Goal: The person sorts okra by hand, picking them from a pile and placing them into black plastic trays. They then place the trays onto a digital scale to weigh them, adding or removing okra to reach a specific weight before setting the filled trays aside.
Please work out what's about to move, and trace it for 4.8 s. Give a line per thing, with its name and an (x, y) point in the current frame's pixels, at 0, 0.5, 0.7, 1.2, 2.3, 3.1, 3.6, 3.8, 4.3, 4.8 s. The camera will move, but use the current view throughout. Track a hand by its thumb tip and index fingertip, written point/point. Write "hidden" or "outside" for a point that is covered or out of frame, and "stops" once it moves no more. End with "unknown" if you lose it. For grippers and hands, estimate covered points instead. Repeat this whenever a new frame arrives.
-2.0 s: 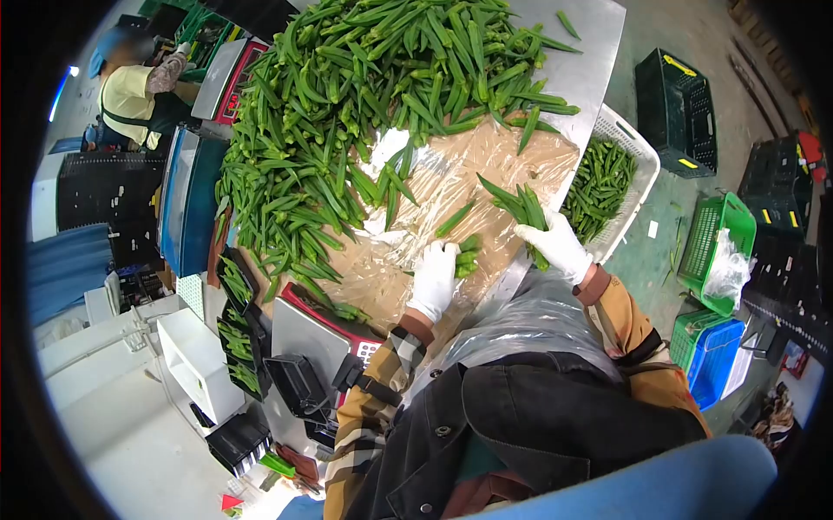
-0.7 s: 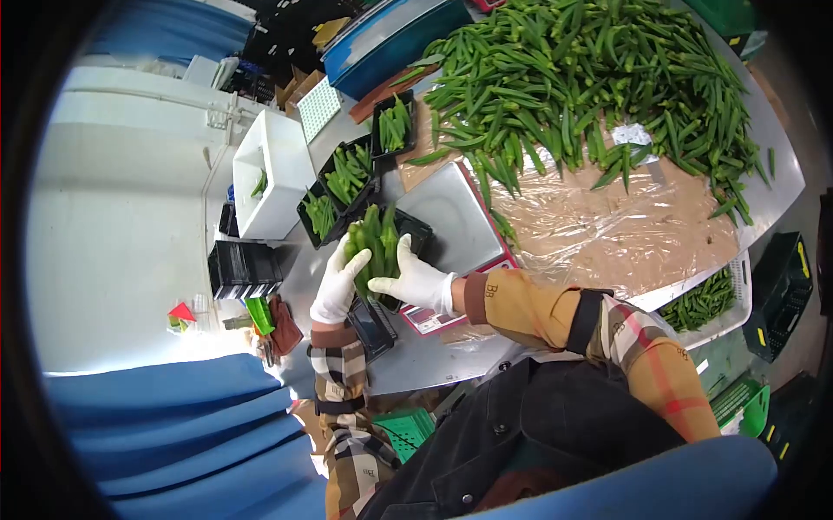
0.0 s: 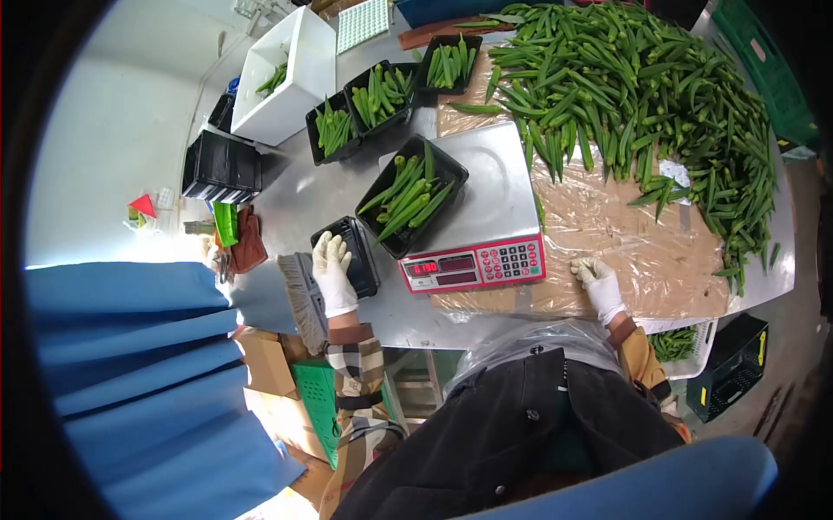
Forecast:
black plastic tray: (411, 195) (442, 187) (447, 187) (444, 83) outside stops
black plastic tray: (351, 257) (351, 257) (351, 257) (351, 257) (341, 253) (434, 192) (423, 196) stops
bunch of okra: (409, 195) (440, 187) (444, 188) (441, 83) outside stops
bunch of okra: hidden hidden hidden hidden hidden hidden hidden (621, 116) (643, 206) (658, 226)
left hand: (331, 242)/(328, 232) (423, 226)/(404, 195) (424, 227)/(391, 192) (428, 114)/(420, 102) (348, 258)/(352, 259) (483, 223)/(482, 197) (586, 97)/(576, 66) (596, 113)/(587, 77) (653, 237)/(671, 195) (607, 275)/(622, 252)
right hand: (581, 269)/(575, 266) (580, 267)/(574, 265) (581, 264)/(573, 263) (581, 267)/(576, 265) (582, 270)/(578, 262) (712, 215)/(714, 207) (644, 117)/(648, 92) (629, 126)/(629, 90) (671, 236)/(667, 201) (685, 274)/(698, 246)

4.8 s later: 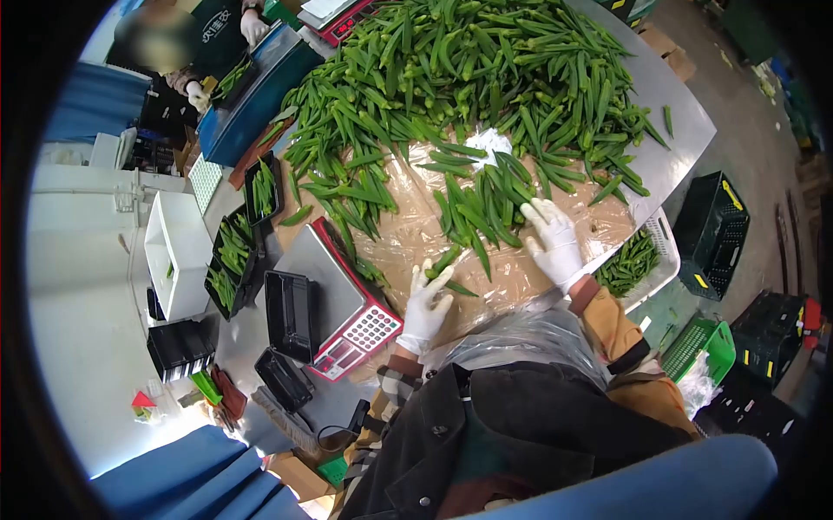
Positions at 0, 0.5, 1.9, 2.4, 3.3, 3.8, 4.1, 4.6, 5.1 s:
bunch of okra: (505, 198) (505, 198) (506, 195) (547, 206) (523, 215) (484, 242) (409, 260) (289, 307) (293, 313)
small handful of okra: (446, 268) (446, 268) (450, 225) (426, 251) (451, 222) (454, 258) hidden hidden hidden
left hand: (446, 297)/(448, 269) (420, 289)/(420, 266) (457, 232)/(441, 220) (442, 246)/(436, 239) (464, 230)/(451, 216) (469, 263)/(467, 240) (400, 290)/(382, 254) (273, 335)/(264, 304) (264, 376)/(261, 367)
right hand: (534, 240)/(527, 206) (500, 254)/(498, 230) (485, 210)/(498, 195) (535, 220)/(531, 206) (509, 229)/(516, 213) (482, 259)/(484, 234) (399, 290)/(402, 259) (279, 338)/(286, 299) (490, 265)/(495, 248)

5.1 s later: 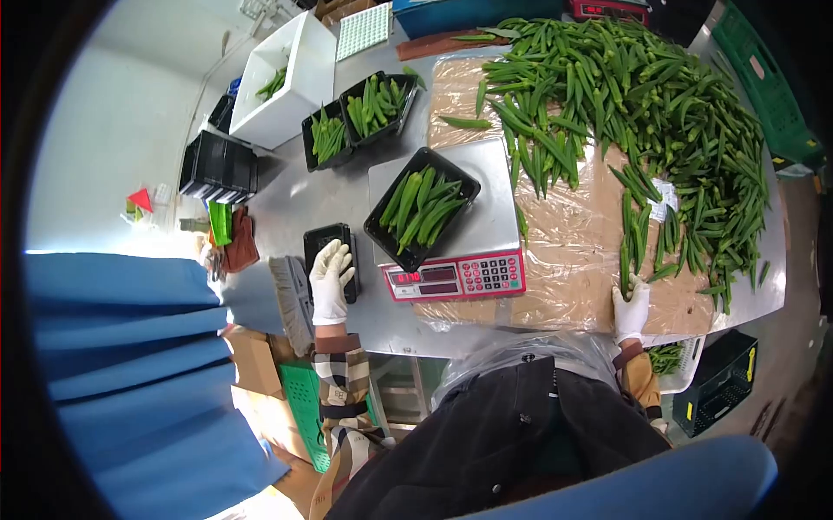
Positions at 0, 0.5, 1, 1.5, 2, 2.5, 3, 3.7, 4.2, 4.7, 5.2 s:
black plastic tray: (422, 208) (421, 209) (452, 204) (448, 116) (452, 75) stops
black plastic tray: (331, 257) (331, 257) (331, 257) (331, 257) (331, 257) (332, 265) (334, 267) (382, 213) (391, 209) stops
bunch of okra: (420, 208) (420, 208) (452, 204) (447, 118) (451, 75) stops
bunch of okra: hidden hidden hidden hidden hidden hidden hidden (643, 238) (637, 219) (647, 225) (631, 186)
small handful of okra: hidden hidden hidden hidden hidden hidden hidden hidden (559, 145) (559, 143) (579, 154)
left hand: (337, 252)/(336, 241) (371, 245)/(372, 237) (415, 236)/(412, 223) (417, 149)/(416, 148) (428, 104)/(425, 101) (351, 273)/(351, 274) (340, 277)/(340, 281) (395, 245)/(391, 238) (570, 158)/(546, 138) (569, 167)/(547, 121) (591, 181)/(570, 139)
right hand: (619, 287)/(631, 276) (621, 279)/(628, 276) (511, 219)/(500, 196) (581, 282)/(582, 263) (581, 283)/(584, 266) (581, 280)/(583, 268) (585, 285)/(586, 271) (667, 273)/(686, 267) (629, 239)/(661, 219) (650, 241)/(664, 218) (634, 193)/(647, 180)

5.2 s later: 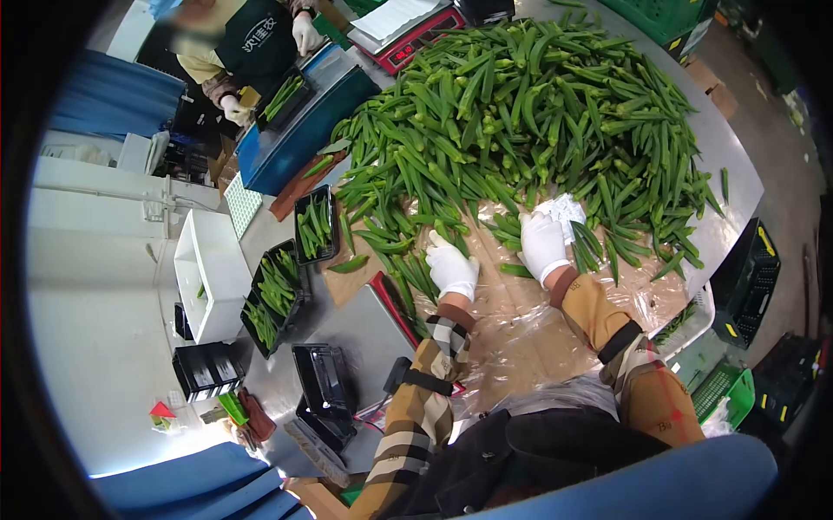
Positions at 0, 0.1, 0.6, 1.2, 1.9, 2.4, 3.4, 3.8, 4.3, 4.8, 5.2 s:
bunch of okra: (518, 234) (516, 233) (500, 276) (537, 335) (582, 260) (596, 283) (550, 315) (480, 353) (308, 393) (340, 381) (340, 381)
small handful of okra: (448, 243) (453, 246) (472, 309) (480, 348) (486, 283) (531, 243) (521, 319) hidden hidden hidden hidden
left hand: (474, 259)/(430, 236) (472, 267)/(435, 243) (474, 311)/(472, 285) (483, 355)/(486, 330) (495, 299)/(481, 283) (514, 253)/(521, 232) (533, 328)/(535, 296) (465, 372)/(460, 342) (289, 397)/(290, 379) (294, 412)/(283, 398) (306, 423)/(301, 413)
right hand: (524, 239)/(529, 219) (526, 243)/(530, 219) (524, 279)/(524, 265) (528, 348)/(520, 334) (587, 283)/(599, 270) (588, 297)/(588, 282) (559, 333)/(550, 319) (480, 376)/(472, 361) (301, 413)/(307, 381) (452, 358)/(442, 351) (525, 343)/(520, 336)

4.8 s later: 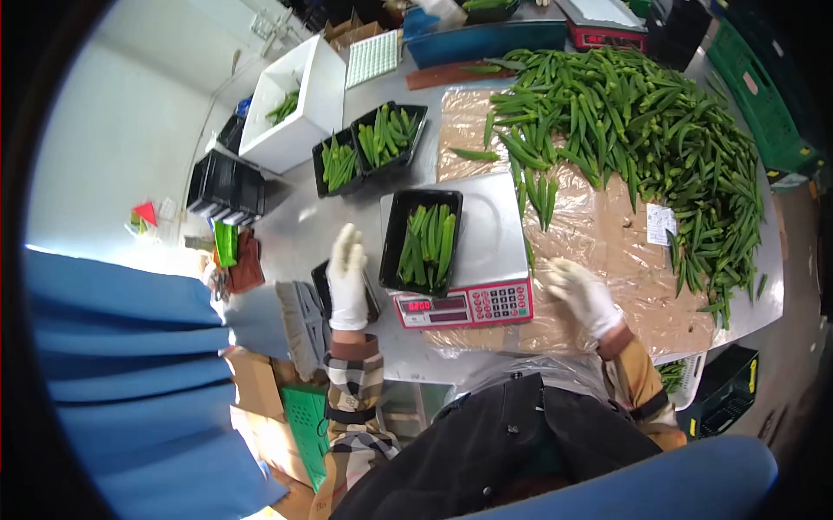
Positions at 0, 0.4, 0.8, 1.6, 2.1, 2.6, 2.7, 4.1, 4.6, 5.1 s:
black plastic tray: (422, 242) (422, 242) (434, 237) (675, 40) stops
black plastic tray: (341, 291) (341, 291) (341, 291) (341, 291) (341, 291) (341, 291) (341, 291) (346, 287) (350, 295) (399, 254)
bunch of okra: (427, 244) (427, 244) (440, 240) (476, 237) stops
single okra pod: hidden hidden hidden hidden (480, 199) (609, 299) (586, 307) (569, 285) (578, 312) (699, 283)
left hand: (360, 247)/(351, 228) (350, 274)/(347, 262) (408, 271)/(403, 256) (446, 284)/(438, 267) (402, 280)/(398, 265) (348, 276)/(347, 264) (373, 268)/(372, 256) (354, 289)/(351, 287) (357, 310)/(357, 312) (391, 293)/(385, 283)
right hand: (569, 268)/(554, 261) (604, 300)/(597, 294) (594, 299)/(590, 294) (508, 250)/(513, 221) (493, 219)/(501, 215) (612, 309)/(606, 293) (590, 316)/(584, 300) (568, 298)/(561, 287) (573, 325)/(569, 311) (698, 284)/(694, 278)

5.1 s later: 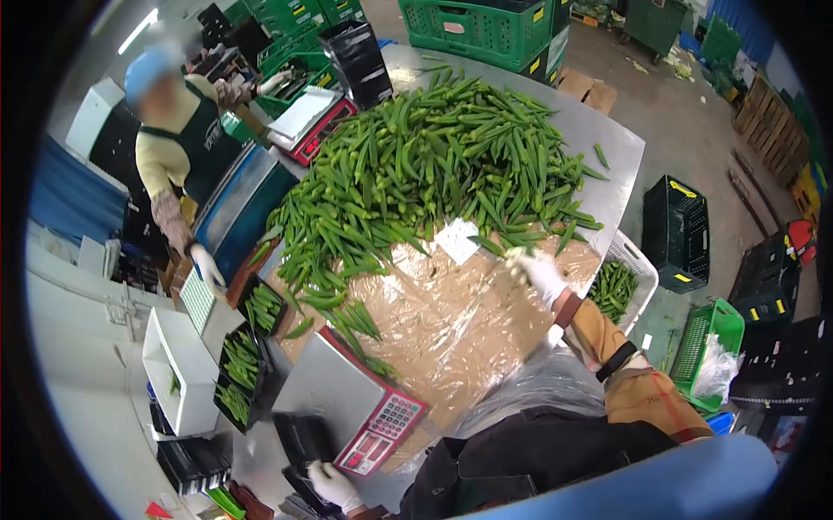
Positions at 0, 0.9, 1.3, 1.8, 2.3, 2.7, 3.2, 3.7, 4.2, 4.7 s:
bunch of okra: hidden hidden hidden (518, 261) (520, 254) (539, 253) (514, 304) (531, 277) (511, 276) (470, 329)
small handful of okra: hidden hidden hidden (459, 336) (475, 324) (475, 329) (462, 349) (464, 314) (465, 311) (456, 341)
left hand: (322, 468)/(314, 465) (421, 328)/(404, 312) (426, 329)/(400, 307) (424, 358)/(417, 344) (459, 324)/(465, 305) (460, 335)/(458, 319) (447, 362)/(444, 343) (448, 330)/(443, 312) (458, 325)/(451, 307) (460, 352)/(455, 326)
right hand: (518, 254)/(511, 252) (490, 202)/(483, 184) (456, 302)/(440, 285) (522, 325)/(499, 317) (527, 255)/(517, 244) (534, 260)/(531, 255) (528, 312)/(522, 300) (549, 276)/(541, 266) (525, 276)/(519, 263) (478, 330)/(468, 321)

